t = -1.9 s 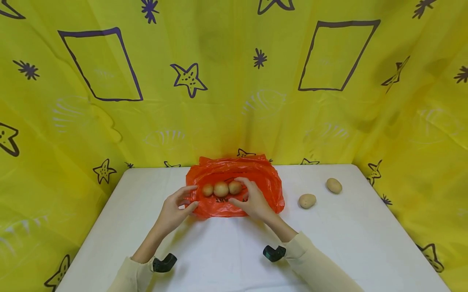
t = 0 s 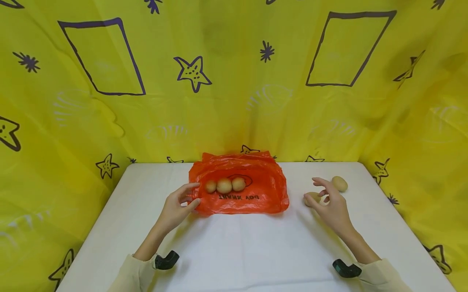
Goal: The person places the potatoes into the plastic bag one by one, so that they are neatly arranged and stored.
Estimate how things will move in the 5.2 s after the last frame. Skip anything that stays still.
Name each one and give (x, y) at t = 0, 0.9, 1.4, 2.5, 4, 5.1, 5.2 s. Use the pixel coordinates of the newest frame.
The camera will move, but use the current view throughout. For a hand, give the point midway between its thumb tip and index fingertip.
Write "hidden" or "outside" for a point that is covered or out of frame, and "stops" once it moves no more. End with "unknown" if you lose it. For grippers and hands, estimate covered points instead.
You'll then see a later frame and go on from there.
light brown potato: (312, 198) (312, 198) (312, 198) (311, 199) (297, 196) (244, 196) (239, 197)
right hand: (313, 189) (317, 196) (315, 199) (315, 199) (300, 198) (246, 198) (241, 199)

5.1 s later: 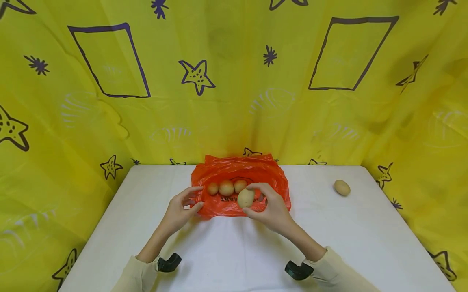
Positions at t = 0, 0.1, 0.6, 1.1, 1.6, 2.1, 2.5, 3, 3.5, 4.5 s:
light brown potato: (246, 198) (241, 199) (224, 202) (218, 203) stops
right hand: (248, 200) (243, 201) (226, 202) (219, 203) (218, 203) (218, 203) (217, 202) (219, 203) (227, 202) (271, 182)

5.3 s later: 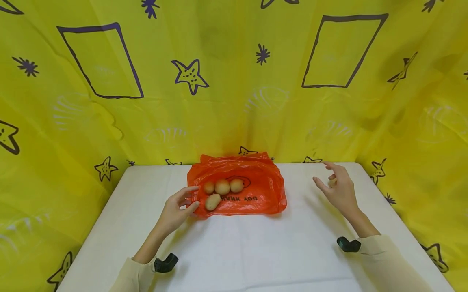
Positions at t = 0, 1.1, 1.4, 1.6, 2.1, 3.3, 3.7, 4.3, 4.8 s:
light brown potato: (333, 183) (333, 183) (333, 183) (336, 184) (337, 185) (331, 185) (323, 186) (307, 189) (283, 192)
right hand: (323, 172) (341, 180) (341, 181) (340, 182) (340, 182) (335, 184) (326, 185) (310, 189) (285, 195)

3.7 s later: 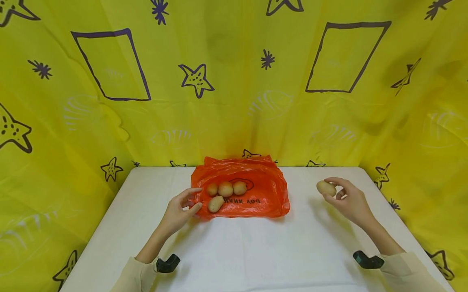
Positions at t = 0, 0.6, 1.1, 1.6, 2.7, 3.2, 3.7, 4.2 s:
light brown potato: (326, 189) (310, 192) (286, 195) (261, 199) (236, 200) stops
right hand: (329, 188) (313, 192) (288, 197) (263, 201) (237, 201) stops

